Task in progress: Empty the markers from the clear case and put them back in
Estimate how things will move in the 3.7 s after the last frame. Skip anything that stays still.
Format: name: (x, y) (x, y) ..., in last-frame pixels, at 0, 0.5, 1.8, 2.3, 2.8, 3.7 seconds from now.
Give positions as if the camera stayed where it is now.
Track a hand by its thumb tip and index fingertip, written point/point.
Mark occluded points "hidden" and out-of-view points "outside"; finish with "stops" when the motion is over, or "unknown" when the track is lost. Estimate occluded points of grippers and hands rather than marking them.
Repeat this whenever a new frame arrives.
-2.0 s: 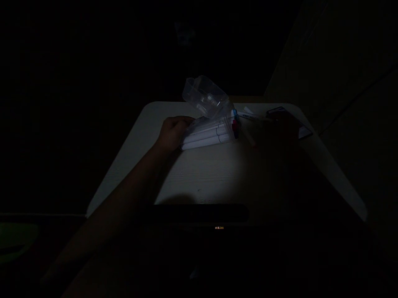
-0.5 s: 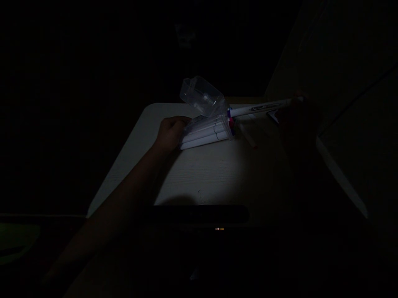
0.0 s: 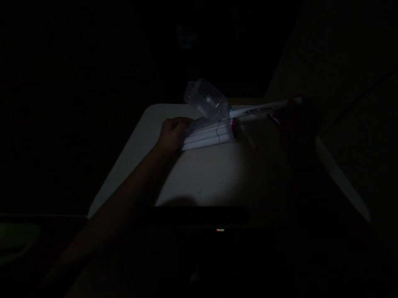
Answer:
white marker with blue ends: (249, 112) (231, 115) (231, 115) hidden hidden hidden
white marker with yellow ends: (256, 119) (256, 119) (261, 114) (260, 113) (257, 112) (230, 117)

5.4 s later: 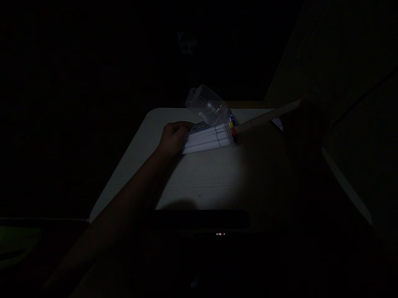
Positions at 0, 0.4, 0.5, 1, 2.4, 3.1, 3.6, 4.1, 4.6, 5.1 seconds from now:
clear plastic marker case: (208, 132) (208, 131) (207, 132) (208, 132) (216, 131) (224, 131) (232, 134) (234, 131) (226, 125) (226, 125)
white marker with yellow ends: (230, 124) (230, 124) (230, 124) (230, 124) (227, 106) (220, 106) (230, 110) hidden hidden hidden
white marker with orange ends: hidden (256, 117) (251, 118) (232, 128) (219, 111) (211, 109) (220, 111) hidden hidden hidden
left hand: (187, 128)/(195, 130) (187, 128)/(195, 129) (187, 129)/(195, 130) (187, 128)/(194, 129) (202, 126)/(201, 146) (223, 158)/(217, 138) (227, 164)/(226, 143) (228, 165)/(226, 146) (224, 156)/(222, 133) (225, 156)/(222, 133)

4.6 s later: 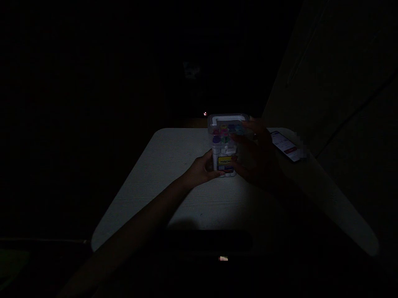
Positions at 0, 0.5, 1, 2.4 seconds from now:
right hand: (230, 160)/(226, 140) (228, 153)/(228, 127) (225, 152)/(227, 129) (231, 153)/(231, 129)

